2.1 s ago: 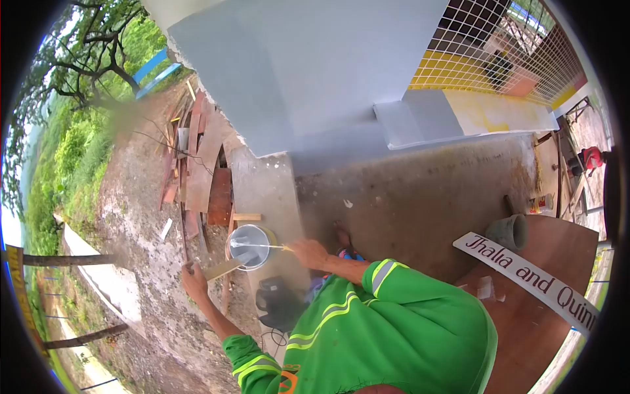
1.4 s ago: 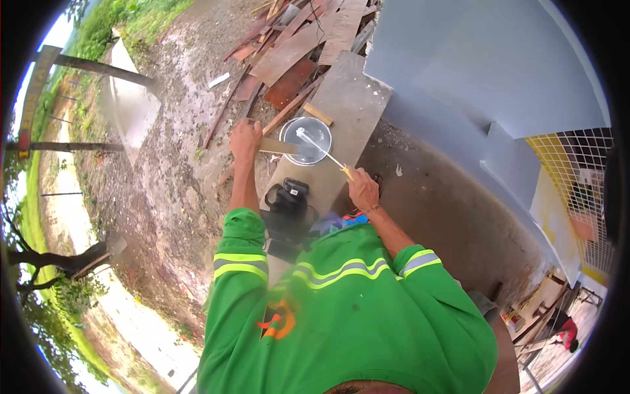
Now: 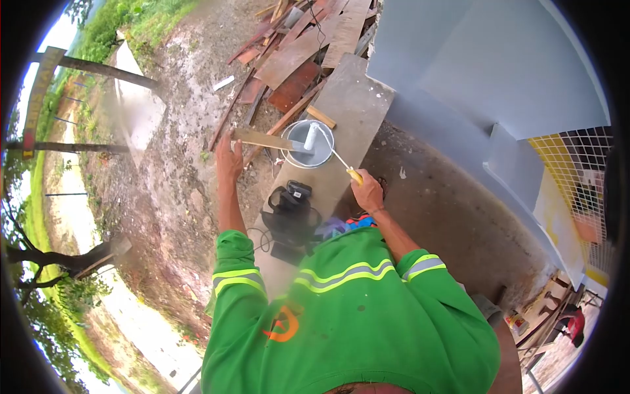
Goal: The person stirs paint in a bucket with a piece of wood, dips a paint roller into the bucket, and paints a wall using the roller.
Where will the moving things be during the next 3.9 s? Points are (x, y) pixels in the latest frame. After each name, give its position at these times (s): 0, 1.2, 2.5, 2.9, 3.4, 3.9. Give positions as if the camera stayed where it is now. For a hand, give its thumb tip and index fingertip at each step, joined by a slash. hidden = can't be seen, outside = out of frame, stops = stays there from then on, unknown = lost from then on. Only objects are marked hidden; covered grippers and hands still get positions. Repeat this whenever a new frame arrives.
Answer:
paint roller with yellow handle: (333, 151) (383, 85) hidden hidden hidden (427, 47)
flat wooden stirring stick: (270, 141) (283, 129) stops
left hand: (237, 140)/(231, 128) (262, 65)/(261, 54) unknown
right hand: (353, 180)/(356, 172) (394, 141)/(389, 132) unknown

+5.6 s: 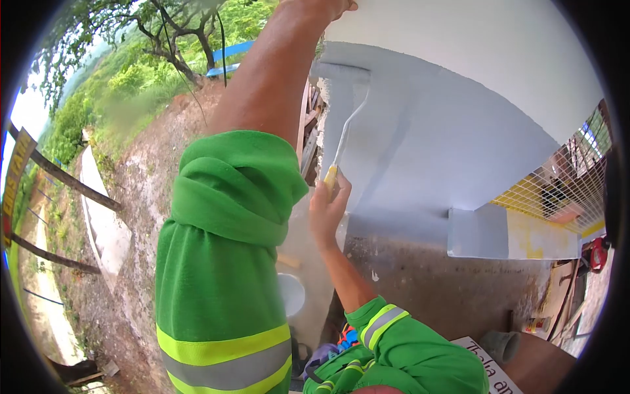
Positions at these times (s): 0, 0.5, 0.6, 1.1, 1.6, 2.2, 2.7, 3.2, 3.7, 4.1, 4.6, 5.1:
paint roller with yellow handle: (350, 118) (348, 166) (348, 174) (345, 204) (342, 195) (330, 221) (334, 209) (374, 161) (355, 218) (350, 228) (371, 219) (362, 230)

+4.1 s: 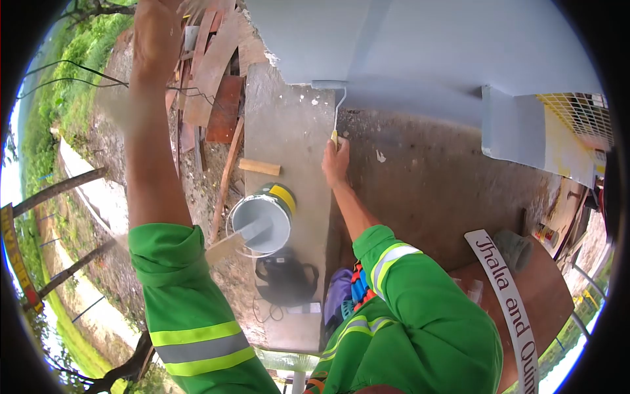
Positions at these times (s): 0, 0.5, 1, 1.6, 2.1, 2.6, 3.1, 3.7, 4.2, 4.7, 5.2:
paint roller with yellow handle: (338, 108) (368, 97) (356, 111) (415, 36) hidden hidden hidden (342, 93) (336, 103) (311, 51) (310, 103)
right hand: (330, 142)/(334, 139) (355, 147)/(358, 142) (348, 138)/(350, 139) (384, 122)/(391, 107) (474, 26)/(475, 2) (481, 22)/outside (371, 3)/outside (333, 147)/(339, 140) (329, 149)/(332, 144) (296, 129)/(304, 118) (302, 144)/(307, 141)

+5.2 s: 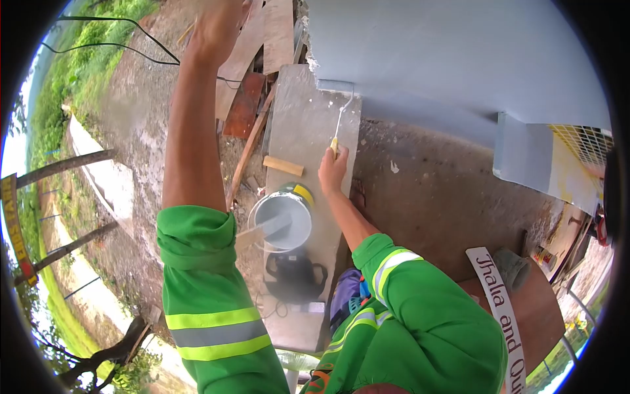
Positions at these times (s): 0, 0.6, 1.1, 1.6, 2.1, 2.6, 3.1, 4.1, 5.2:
paint roller with yellow handle: (342, 110) (348, 103) outside hidden hidden (394, 67) outside (388, 124) (507, 52)
right hand: (330, 149)/(335, 146) (333, 154)/(337, 148) (337, 112)/(352, 88) (338, 21)/outside (416, 37)/(428, 13) (371, 143)/(378, 132) (449, 83)/(452, 70) (378, 153)/(376, 155) (473, 136)/(472, 115)

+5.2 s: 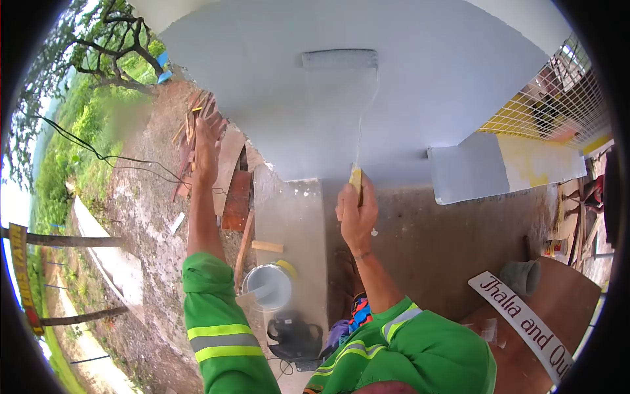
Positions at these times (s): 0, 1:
paint roller with yellow handle: (361, 116) (372, 168)
right hand: (348, 187)/(351, 173) (367, 211)/(365, 209)

